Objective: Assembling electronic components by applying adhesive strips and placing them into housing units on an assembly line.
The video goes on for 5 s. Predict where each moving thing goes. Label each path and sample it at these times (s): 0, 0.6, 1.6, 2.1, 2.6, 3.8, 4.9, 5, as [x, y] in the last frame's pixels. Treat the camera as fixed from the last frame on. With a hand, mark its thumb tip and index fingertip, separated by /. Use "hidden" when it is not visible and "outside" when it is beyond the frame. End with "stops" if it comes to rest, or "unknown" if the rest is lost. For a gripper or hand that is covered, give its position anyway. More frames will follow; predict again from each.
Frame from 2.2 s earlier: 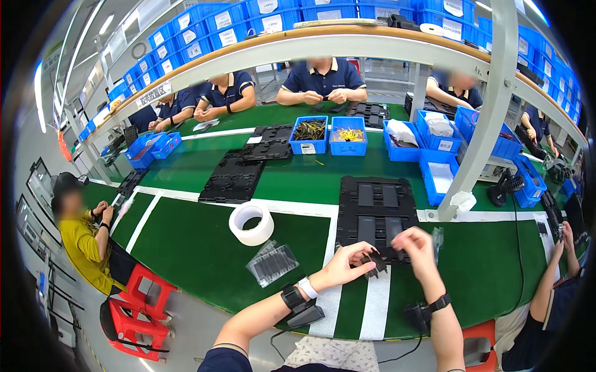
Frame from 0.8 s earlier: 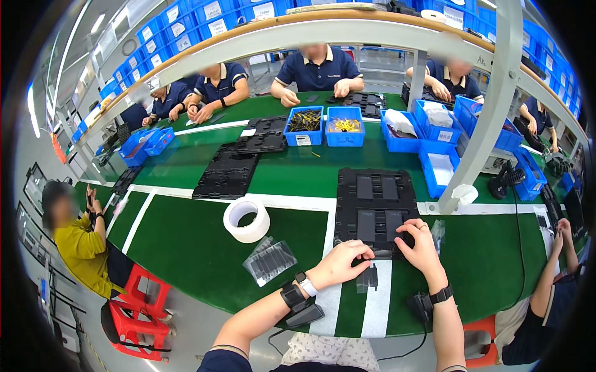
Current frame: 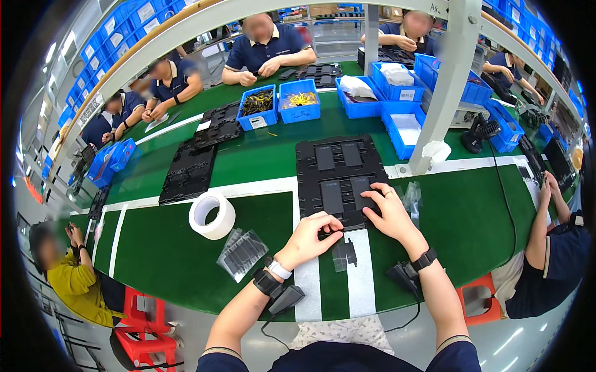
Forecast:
left hand: [339, 234]/[340, 227] [340, 249]/[341, 242] [339, 236]/[341, 226] [259, 359]/[259, 360] [254, 351]/[253, 348] [252, 339]/[246, 334] [331, 237]/[328, 238] [330, 236]/[326, 237]
right hand: [366, 211]/[365, 195] [364, 213]/[363, 197] [371, 203]/[368, 195] [409, 340]/[405, 339] [387, 359]/[389, 350] [402, 350]/[406, 341] [334, 228]/[336, 229] [332, 230]/[336, 231]

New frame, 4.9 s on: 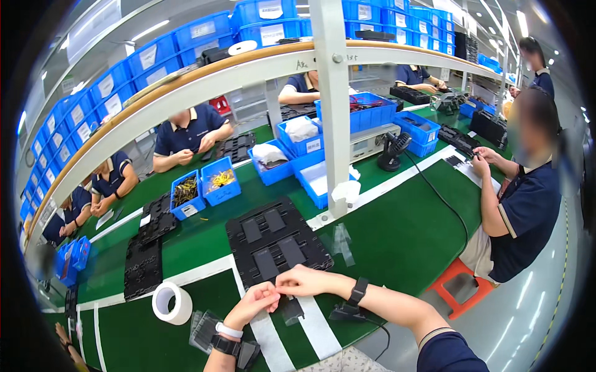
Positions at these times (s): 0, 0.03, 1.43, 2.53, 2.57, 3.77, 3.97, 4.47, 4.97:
left hand: [280, 298]/[277, 299] [278, 296]/[276, 299] [273, 290]/[274, 304] [277, 291]/[276, 304] [278, 292]/[277, 304] [261, 282]/[242, 263] unknown
right hand: [280, 289]/[283, 289] [278, 291]/[283, 291] [280, 294]/[285, 294] [284, 281]/[286, 280] [284, 274]/[286, 274] [295, 264]/[301, 240] stops

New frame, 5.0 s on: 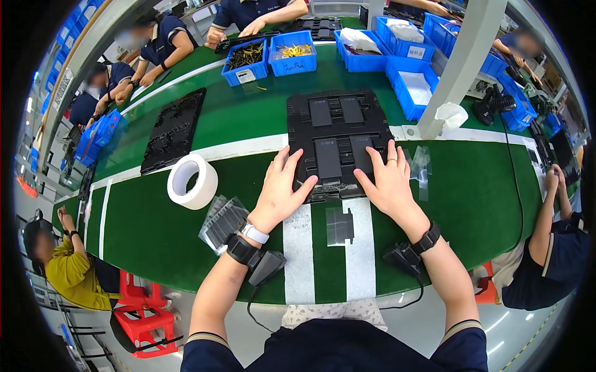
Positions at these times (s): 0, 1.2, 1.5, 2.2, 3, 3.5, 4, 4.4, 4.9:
left hand: [312, 179]/[298, 150] [313, 178]/[300, 151] [296, 175]/[284, 147] [310, 167]/[317, 159] [338, 168]/[335, 167] [342, 174]/[340, 174] [343, 179]/[341, 177] [342, 177]/[340, 176] [340, 177]/[336, 176]

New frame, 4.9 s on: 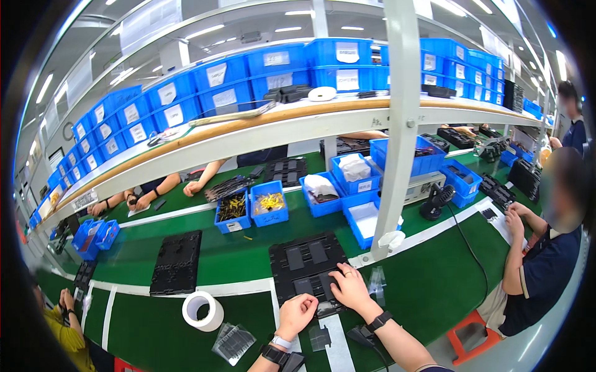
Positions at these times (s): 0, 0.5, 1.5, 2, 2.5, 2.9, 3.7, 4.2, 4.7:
right hand: [332, 285]/[332, 273] [332, 284]/[331, 272] [303, 329]/[293, 322] [298, 356]/[286, 342] [300, 355]/[287, 342] [300, 352]/[289, 338] [299, 359]/[289, 344] stops

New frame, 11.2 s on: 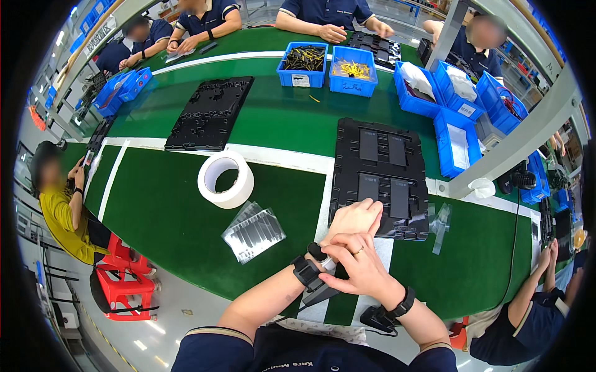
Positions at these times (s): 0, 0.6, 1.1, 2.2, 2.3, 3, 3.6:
left hand: [379, 214]/[375, 212] [378, 213]/[374, 210] [374, 211]/[372, 208] [362, 216]/[365, 207] [360, 218]/[364, 208] [368, 206]/[368, 204] [220, 147]/[217, 138]
right hand: [322, 276]/[325, 250] [321, 274]/[323, 248] [317, 272]/[320, 246] [330, 245]/[335, 225] [329, 246]/[334, 226] [418, 204]/[423, 192] [414, 204]/[419, 194]

